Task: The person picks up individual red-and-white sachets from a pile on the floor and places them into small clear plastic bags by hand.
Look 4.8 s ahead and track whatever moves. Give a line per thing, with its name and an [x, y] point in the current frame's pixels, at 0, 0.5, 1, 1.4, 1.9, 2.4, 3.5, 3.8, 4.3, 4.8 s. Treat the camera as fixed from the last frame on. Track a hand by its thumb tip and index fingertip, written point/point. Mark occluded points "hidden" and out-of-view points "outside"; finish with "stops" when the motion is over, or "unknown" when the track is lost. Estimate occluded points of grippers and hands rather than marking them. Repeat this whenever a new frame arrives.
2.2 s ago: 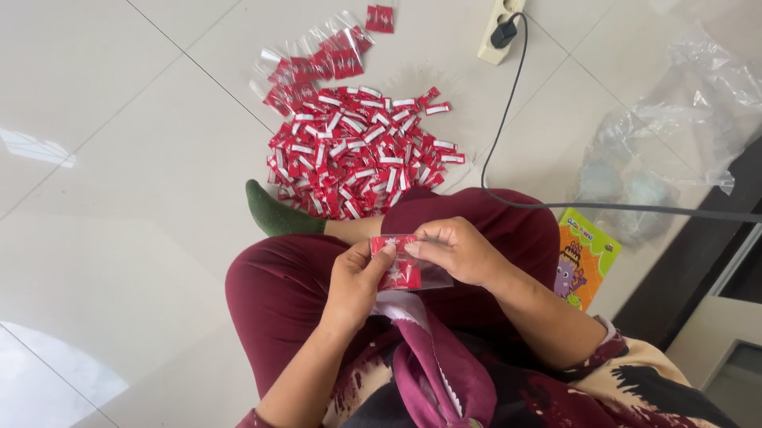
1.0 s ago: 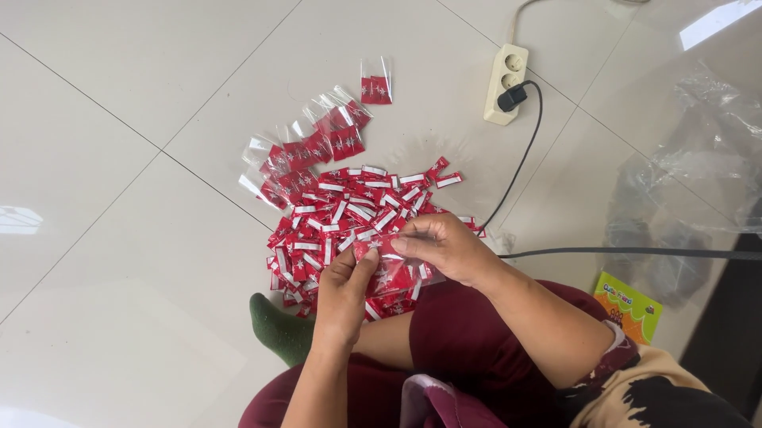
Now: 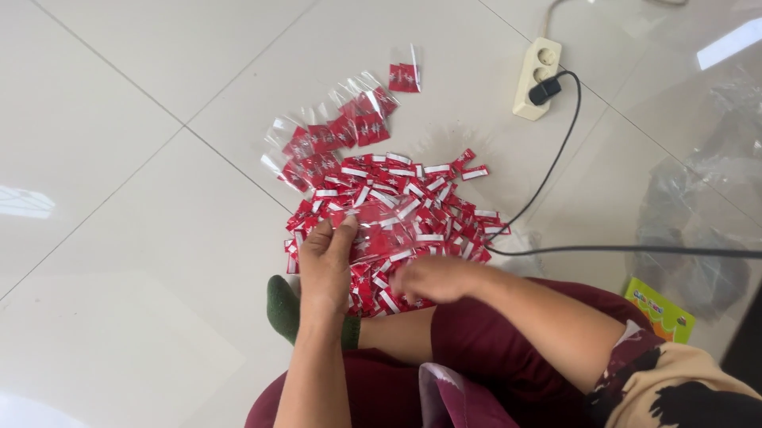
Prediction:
clear plastic bag with red sachets: [381, 235] [403, 240] [408, 240] [418, 239] [413, 234] [413, 225] [411, 236] stops
left hand: [350, 227]/[360, 231] [386, 229]/[395, 235] [392, 227]/[401, 236] [397, 226]/[405, 236] [392, 224]/[399, 231] [388, 215]/[396, 217] [388, 218]/[394, 239] [398, 224]/[403, 237] [401, 226]/[408, 234] [393, 222]/[403, 235]
right hand: [401, 283]/[396, 297] [378, 312]/[393, 315] [369, 317]/[390, 322] [369, 322]/[370, 324] [358, 270]/[361, 268] [448, 201]/[418, 198] [410, 224]/[415, 228] [409, 223]/[414, 230] [406, 222]/[409, 229] [404, 221]/[403, 227]

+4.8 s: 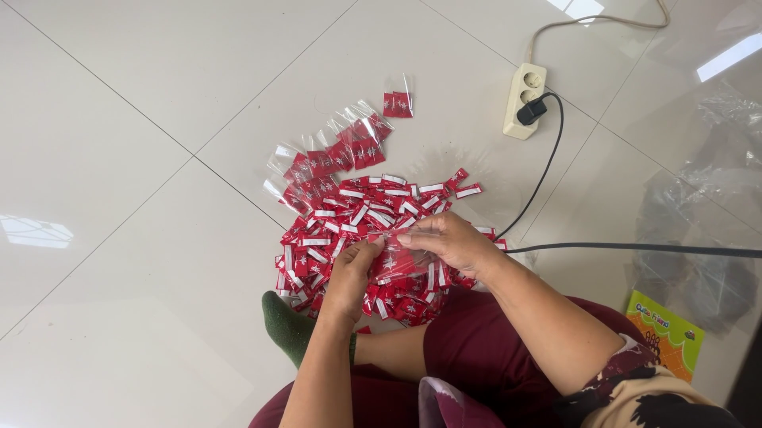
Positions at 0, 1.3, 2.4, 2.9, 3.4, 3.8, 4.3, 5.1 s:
clear plastic bag with red sachets: [402, 254] [400, 247] [399, 236] stops
left hand: [387, 241]/[397, 253] [384, 234]/[395, 250] [375, 230]/[376, 245] [375, 218]/[390, 229] [381, 225]/[390, 231] [384, 227]/[391, 231] [378, 222]/[390, 229] [382, 224]/[392, 236]
right hand: [398, 240]/[398, 246] [399, 237]/[403, 240] [400, 224]/[401, 226] [399, 225]/[399, 225] [397, 220]/[398, 224] [399, 224]/[401, 229] stops

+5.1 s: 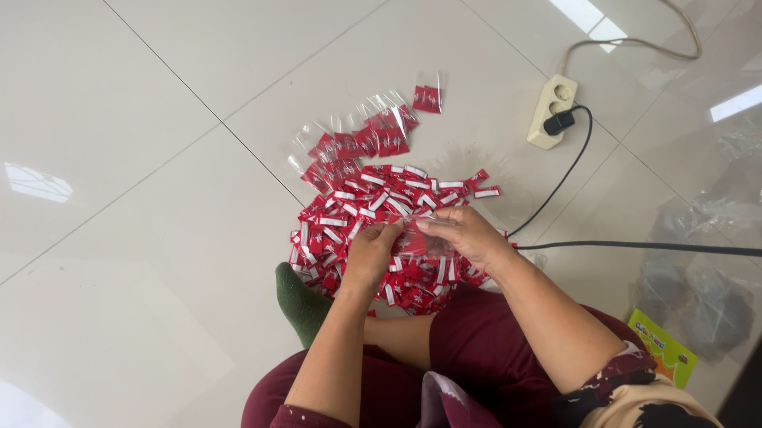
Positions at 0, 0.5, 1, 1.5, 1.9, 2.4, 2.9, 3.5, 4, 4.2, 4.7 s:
clear plastic bag with red sachets: [421, 237] [420, 237] [419, 235] [420, 233] [419, 234] [413, 229] [416, 226] [416, 222] stops
left hand: [404, 225]/[412, 238] [401, 226]/[410, 236] [403, 224]/[410, 231] [401, 222]/[407, 232] [406, 225]/[410, 237] [403, 219]/[403, 232] [403, 220]/[400, 233] [407, 219]/[405, 224] [397, 216]/[399, 219] stops
right hand: [418, 225]/[421, 234] [414, 224]/[418, 233] [412, 221]/[416, 233] [417, 220]/[417, 229] [413, 220]/[418, 230] [416, 216]/[414, 221] [412, 226]/[419, 233] [418, 231]/[420, 237] [411, 234]/[415, 237] [417, 225]/[418, 229] [420, 208]/[419, 207]

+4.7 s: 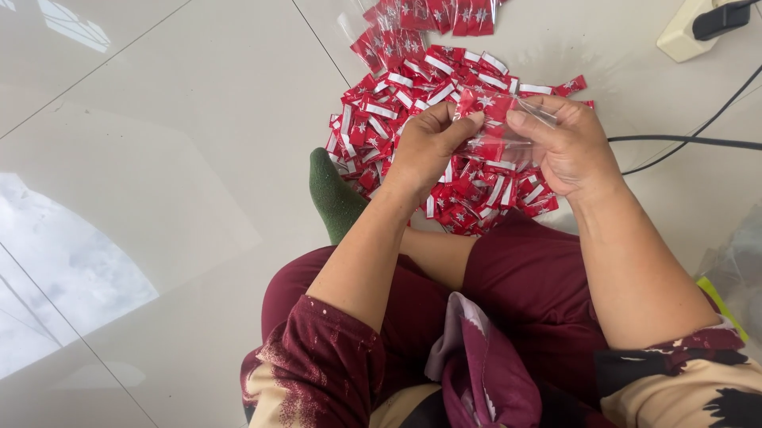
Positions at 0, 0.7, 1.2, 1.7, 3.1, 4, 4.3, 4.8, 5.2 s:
right hand: [509, 115]/[507, 114] [505, 121]/[507, 131] [504, 126]/[508, 134] [507, 136]/[506, 139] [510, 112]/[508, 119] [506, 130]/[514, 139] [502, 126]/[508, 145] [508, 109]/[508, 124] [504, 127]/[507, 138]

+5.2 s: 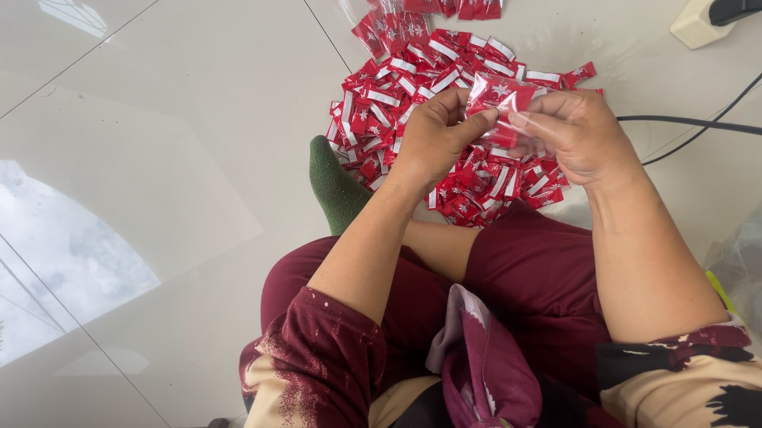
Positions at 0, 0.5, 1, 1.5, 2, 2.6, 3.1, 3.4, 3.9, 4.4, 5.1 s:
clear plastic bag with red sachets: [507, 112] [510, 104] [507, 101] [516, 113] [506, 115] [502, 124] [502, 124] [470, 97] [498, 107] [497, 103] [489, 51]
left hand: [494, 114]/[493, 111] [489, 112]/[484, 104] [489, 110]/[484, 98] [492, 115]/[488, 106] [496, 117]/[491, 108] [489, 107]/[484, 120] [489, 104]/[482, 119] [463, 86]/[464, 97] [478, 99]/[472, 96] [489, 112]/[484, 114] [524, 166]/[471, 124]
right hand: [512, 116]/[514, 128] [507, 136]/[507, 135] [503, 133]/[505, 131] [514, 109]/[517, 105] [503, 96]/[518, 127] [499, 112]/[505, 125] [507, 103]/[507, 112] [536, 79]/[515, 81] [532, 87]/[528, 78] [505, 116]/[509, 79] [524, 38]/[525, 24]

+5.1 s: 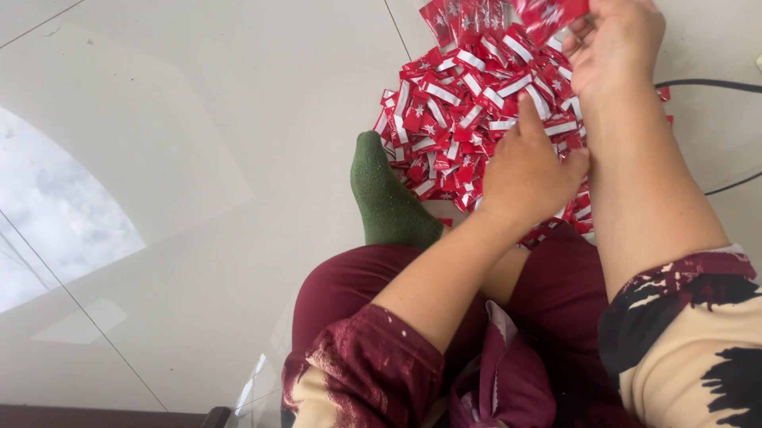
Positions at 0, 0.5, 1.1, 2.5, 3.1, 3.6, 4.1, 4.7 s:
left hand: [581, 149]/[523, 96] [592, 181]/[559, 145] [590, 213]/[562, 182] [553, 206]/[541, 160] [540, 206]/[528, 163] [540, 203]/[527, 161] [547, 203]/[533, 162] [560, 194]/[536, 145]

